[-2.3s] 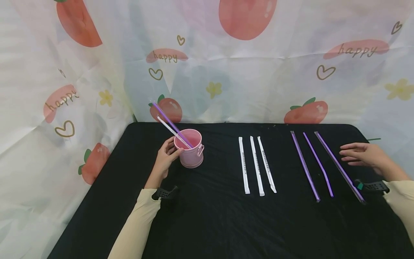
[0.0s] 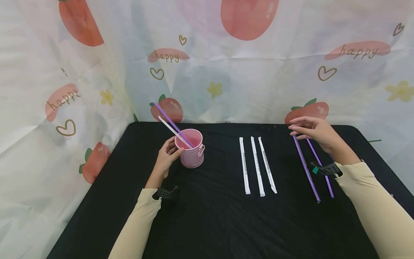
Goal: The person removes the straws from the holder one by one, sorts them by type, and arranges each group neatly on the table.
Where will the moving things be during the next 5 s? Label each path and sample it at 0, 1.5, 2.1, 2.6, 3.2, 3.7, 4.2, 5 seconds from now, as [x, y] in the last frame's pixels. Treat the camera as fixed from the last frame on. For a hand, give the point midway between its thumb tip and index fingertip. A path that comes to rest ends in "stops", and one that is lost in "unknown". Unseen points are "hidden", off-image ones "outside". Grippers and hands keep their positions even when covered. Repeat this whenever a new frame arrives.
right hand: [297, 126] [248, 122] [235, 119] [223, 118] [210, 120] [198, 125] [190, 131] [185, 134]

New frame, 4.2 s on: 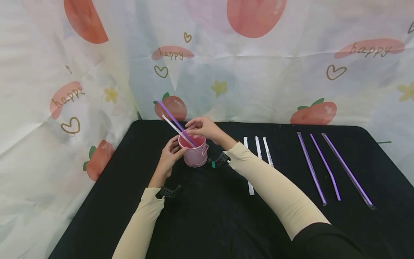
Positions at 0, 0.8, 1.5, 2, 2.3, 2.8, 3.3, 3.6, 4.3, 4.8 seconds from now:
white paper-wrapped straw: [181, 135] [180, 136] [179, 140] [179, 139] [180, 133] [182, 128] [184, 125] [189, 118] [210, 97] [229, 112]
right hand: [194, 130] [188, 133] [188, 142] [189, 140] [189, 135] [190, 127] [192, 120] [196, 111] [218, 91] [235, 105]

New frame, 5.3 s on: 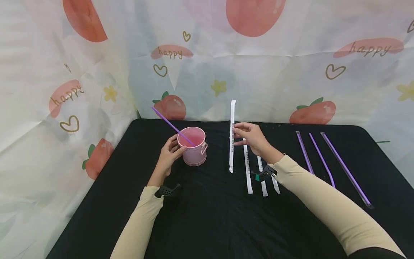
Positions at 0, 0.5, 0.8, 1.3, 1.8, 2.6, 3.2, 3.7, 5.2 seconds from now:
white paper-wrapped straw: [232, 137] [231, 151] [231, 154] [232, 159] [232, 161] [232, 164] stops
right hand: [239, 129] [238, 142] [238, 146] [239, 151] [238, 153] [240, 156] [240, 156] [242, 152] [239, 133]

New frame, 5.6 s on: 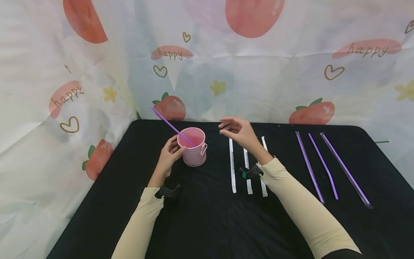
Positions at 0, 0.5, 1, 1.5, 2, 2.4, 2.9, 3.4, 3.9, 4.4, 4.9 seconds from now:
purple straw in clear wrapper: [176, 130] [176, 130] [176, 130] [176, 130] [176, 132] [176, 134] [175, 132] [177, 128] [178, 124] [180, 120] [186, 115]
right hand: [227, 126] [209, 122] [195, 126] [188, 130] [185, 132] [184, 135] [184, 134] [185, 131] [186, 126] [187, 122] [193, 111]

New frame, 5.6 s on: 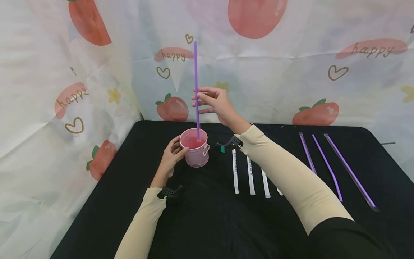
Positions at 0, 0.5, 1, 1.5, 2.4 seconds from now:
purple straw in clear wrapper: [197, 94] [216, 108] [243, 120] [277, 127] [344, 134]
right hand: [203, 94] [221, 106] [248, 118] [281, 123] [346, 128]

